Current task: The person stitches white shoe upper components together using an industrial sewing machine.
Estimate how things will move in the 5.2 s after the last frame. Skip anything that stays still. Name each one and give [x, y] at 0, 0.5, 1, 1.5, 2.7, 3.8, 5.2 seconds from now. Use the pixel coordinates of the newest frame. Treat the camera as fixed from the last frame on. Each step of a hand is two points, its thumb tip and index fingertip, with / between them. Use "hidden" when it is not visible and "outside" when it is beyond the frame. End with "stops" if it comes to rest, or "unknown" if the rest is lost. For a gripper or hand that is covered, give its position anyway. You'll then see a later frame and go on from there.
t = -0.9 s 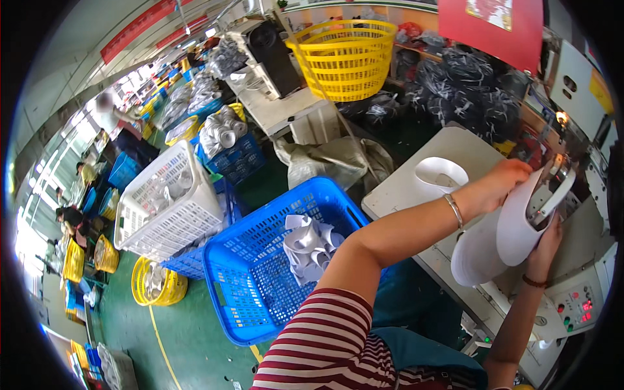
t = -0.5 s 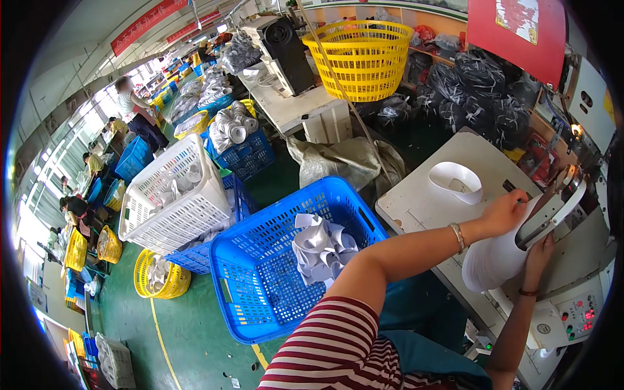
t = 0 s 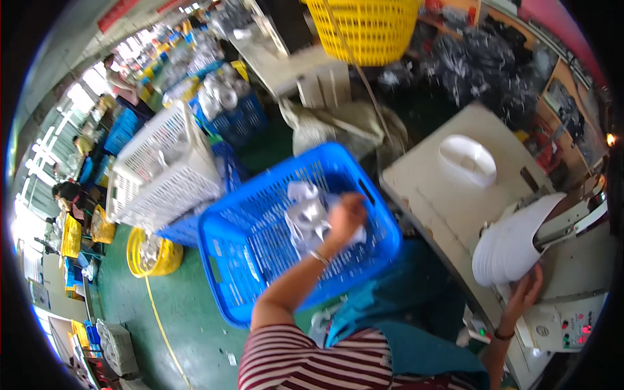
white shoe upper: hidden [327, 210] [330, 236] [349, 249] [329, 240] [437, 305] [527, 303]
left hand: [360, 208]/[363, 199] [338, 216]/[323, 198] [338, 227]/[339, 228] [373, 262]/[385, 252] [318, 247]/[315, 211] [436, 313]/[436, 307] [552, 319]/[543, 307]
right hand: [528, 276]/[535, 265] [500, 304]/[513, 289] [433, 289]/[429, 284] [395, 277]/[396, 255] [380, 261]/[385, 259] [457, 297]/[455, 291] [551, 309]/[550, 288]

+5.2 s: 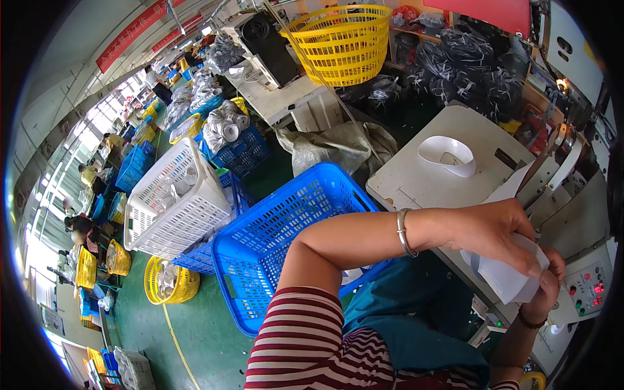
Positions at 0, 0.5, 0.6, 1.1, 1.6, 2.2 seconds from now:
white shoe upper: [512, 270] [523, 271] [523, 255] [556, 176] [551, 164] [548, 166]
left hand: [531, 274]/[523, 267] [541, 270]/[530, 255] [535, 248]/[525, 236] [562, 143]/[556, 149] [549, 121]/[551, 128] [548, 107]/[552, 120]
right hand: [547, 274]/[542, 255] [546, 275]/[549, 256] [548, 263]/[553, 241] [588, 188]/[580, 179] [583, 162]/[577, 158] [582, 155]/[579, 161]

